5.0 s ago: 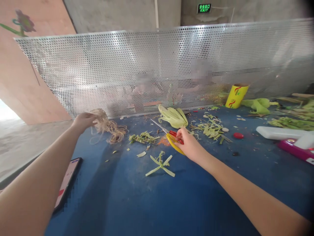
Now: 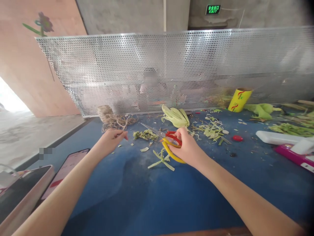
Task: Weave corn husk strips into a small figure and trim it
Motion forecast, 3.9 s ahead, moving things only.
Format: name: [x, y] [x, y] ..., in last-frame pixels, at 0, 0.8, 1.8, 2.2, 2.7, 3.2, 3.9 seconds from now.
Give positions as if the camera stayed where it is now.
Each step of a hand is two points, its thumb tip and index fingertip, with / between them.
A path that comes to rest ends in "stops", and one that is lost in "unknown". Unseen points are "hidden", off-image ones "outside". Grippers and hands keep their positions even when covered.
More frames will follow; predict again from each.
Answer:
red and yellow scissors: [170, 142] [173, 165] [175, 166] [181, 152] [183, 148] [183, 151] [182, 154]
right hand: [168, 145]/[178, 140] [159, 151]/[169, 168] [161, 146]/[172, 171] [168, 136]/[174, 154] [177, 147]/[186, 143] [182, 151]/[185, 146] [179, 143]/[180, 141]

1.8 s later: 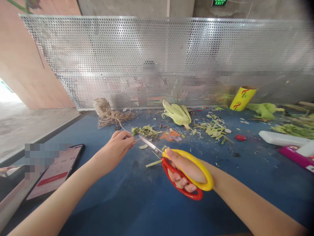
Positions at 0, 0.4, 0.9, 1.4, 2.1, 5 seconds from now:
red and yellow scissors: [180, 168] [186, 152] [185, 146] [184, 150] stops
woven corn husk figure: [156, 162] [156, 162] [156, 162] [156, 162] [156, 162] [147, 153]
left hand: [134, 144]/[134, 149] [115, 129]/[118, 135] [136, 132]/[136, 128] [136, 143]/[143, 130] [137, 136]/[138, 129] [142, 152]/[143, 157]
right hand: [163, 145]/[176, 173] [172, 134]/[177, 154] [179, 145]/[188, 141] [184, 150]/[187, 144] [182, 141]/[182, 139] [210, 128]/[212, 125]

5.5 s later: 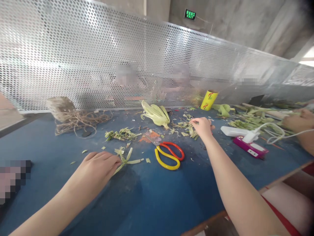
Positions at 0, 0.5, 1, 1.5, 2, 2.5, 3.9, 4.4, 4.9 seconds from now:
wide corn husk leaf: hidden hidden hidden hidden [167, 108] [163, 119] [169, 133] [174, 139] [192, 142]

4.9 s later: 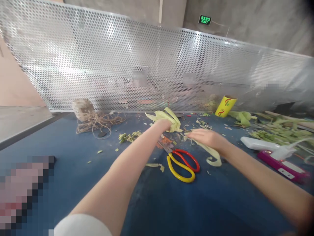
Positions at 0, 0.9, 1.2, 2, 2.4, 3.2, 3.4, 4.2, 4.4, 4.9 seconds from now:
red and yellow scissors: [180, 162] [180, 162] [180, 162] [178, 163] [181, 148] [169, 159] [167, 160] [168, 164] [167, 165] [165, 169]
wide corn husk leaf: [208, 151] [172, 129] [159, 137] [149, 150] [149, 147] [141, 144] [142, 143] [144, 146] [144, 146] [135, 159]
right hand: [193, 138]/[186, 137] [165, 131]/[158, 131] [158, 138]/[156, 147] [179, 162]/[178, 155] [187, 153]/[183, 145] [163, 164]/[167, 152] [162, 165]/[166, 154] [162, 167]/[166, 154] [162, 168]/[167, 156] [163, 170]/[165, 163]

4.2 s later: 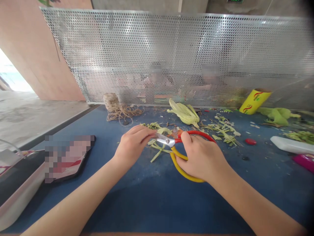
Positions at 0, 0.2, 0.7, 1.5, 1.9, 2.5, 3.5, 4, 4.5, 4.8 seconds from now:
red and yellow scissors: [184, 149] [183, 151] [181, 154] [187, 146] [193, 136] [190, 132] [206, 155] stops
wide corn husk leaf: [162, 132] [162, 133] [154, 143] [157, 142] [158, 140] [162, 143] [179, 176] [185, 190] [171, 187] [169, 186]
left hand: [154, 135]/[157, 134] [154, 135]/[157, 135] [153, 132]/[155, 132] [172, 116]/[171, 113] [150, 149]/[151, 142] [146, 140]/[149, 131] [171, 166]/[178, 137] [171, 159]/[170, 143] [170, 153]/[167, 154] [168, 149]/[165, 152]
right hand: [178, 151]/[183, 140] [178, 152]/[183, 143] [179, 154]/[181, 149] [185, 147]/[188, 141] [191, 134]/[197, 132] [183, 131]/[193, 129] [173, 151]/[169, 156] [172, 156]/[172, 157] [168, 152]/[170, 153] [169, 150]/[172, 152]

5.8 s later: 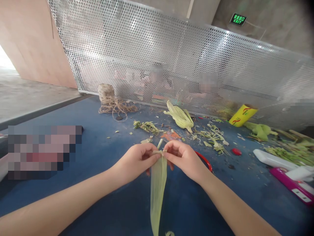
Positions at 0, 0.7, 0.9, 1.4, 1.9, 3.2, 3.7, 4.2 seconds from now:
wide corn husk leaf: [158, 190] [141, 185] [144, 185] [144, 183] [145, 181] hidden [134, 184] [141, 168]
narrow corn husk strip: hidden hidden hidden hidden hidden [201, 122] [141, 120] [148, 123]
left hand: [164, 155]/[160, 162] [164, 158]/[152, 164] [163, 157]/[149, 162] [160, 155]/[151, 162] [158, 156]/[152, 163] unknown
right hand: [162, 154]/[164, 155] [162, 154]/[166, 162] [162, 155]/[165, 165] [163, 151]/[165, 163] [162, 151]/[163, 161] [216, 118]/[213, 121] [156, 110]/[153, 111] [149, 142]/[149, 144]

